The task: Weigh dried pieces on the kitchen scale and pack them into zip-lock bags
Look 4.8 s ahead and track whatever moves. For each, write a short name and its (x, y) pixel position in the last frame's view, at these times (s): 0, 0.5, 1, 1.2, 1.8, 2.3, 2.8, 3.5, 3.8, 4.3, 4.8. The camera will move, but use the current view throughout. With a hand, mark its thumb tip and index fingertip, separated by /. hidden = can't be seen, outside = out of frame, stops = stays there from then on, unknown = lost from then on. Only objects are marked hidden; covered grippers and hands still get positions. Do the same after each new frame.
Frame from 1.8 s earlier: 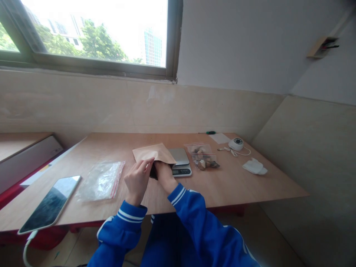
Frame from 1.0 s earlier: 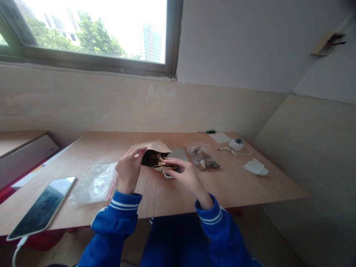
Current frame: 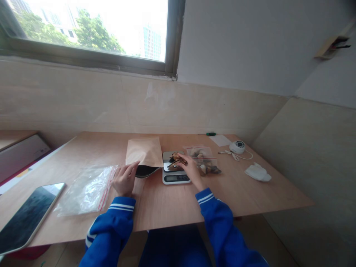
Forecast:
dark oval dried slice: hidden hidden (202, 176) (201, 176) (201, 180) (201, 180) (201, 180) (200, 177) (202, 177) (187, 164) (186, 164)
right hand: (178, 163)/(177, 153) (187, 159)/(189, 153) (198, 179)/(199, 173) (199, 178)/(198, 175) (208, 178)/(211, 170) (204, 176)/(199, 170) (177, 164)/(174, 157) (196, 173)/(192, 168) (200, 179)/(197, 172) (185, 162)/(185, 161) (197, 176)/(193, 176)

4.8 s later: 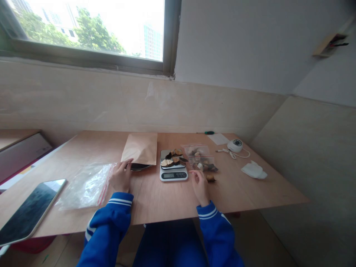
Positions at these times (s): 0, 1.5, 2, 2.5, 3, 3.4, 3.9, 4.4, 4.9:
dark oval dried slice: (183, 162) (183, 162) (183, 161) (182, 160) (182, 159) (181, 164) (183, 164) (196, 176) (198, 179)
right hand: (194, 173)/(190, 173) (194, 173)/(190, 173) (177, 163)/(176, 157) (175, 163)/(176, 159) (181, 159)/(179, 159) (179, 163)/(177, 164) (183, 163)/(179, 159) (204, 183)/(200, 179) (205, 171)/(202, 169)

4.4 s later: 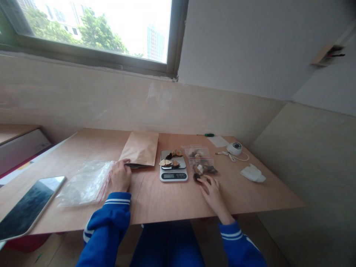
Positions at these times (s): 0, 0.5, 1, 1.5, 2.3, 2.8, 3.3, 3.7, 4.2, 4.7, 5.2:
small brown dried slice: (209, 178) (208, 175) (204, 174) (181, 158) (180, 159) (180, 159) (180, 159) (180, 159) (180, 159) hidden hidden
clear zip-lock bag with red seal: hidden hidden hidden hidden (105, 174) (127, 154) (142, 155) (142, 158) (143, 171) (134, 164) (134, 164)
left hand: (126, 166)/(129, 161) (126, 166)/(128, 161) (126, 166)/(129, 161) (123, 166)/(125, 161) (113, 169)/(109, 168) (128, 166)/(126, 165) (141, 173)/(142, 169) (145, 171)/(146, 165) (129, 169)/(127, 169) (125, 168)/(122, 168) (126, 168)/(122, 168)
right hand: (203, 185)/(199, 180) (205, 173)/(202, 171) (202, 172)/(198, 171) (184, 159)/(183, 155) (203, 181)/(200, 177) (179, 183)/(173, 180) (144, 170)/(140, 164) (147, 167)/(149, 169) (159, 164)/(158, 165) (162, 168)/(160, 165) (163, 164)/(164, 161)

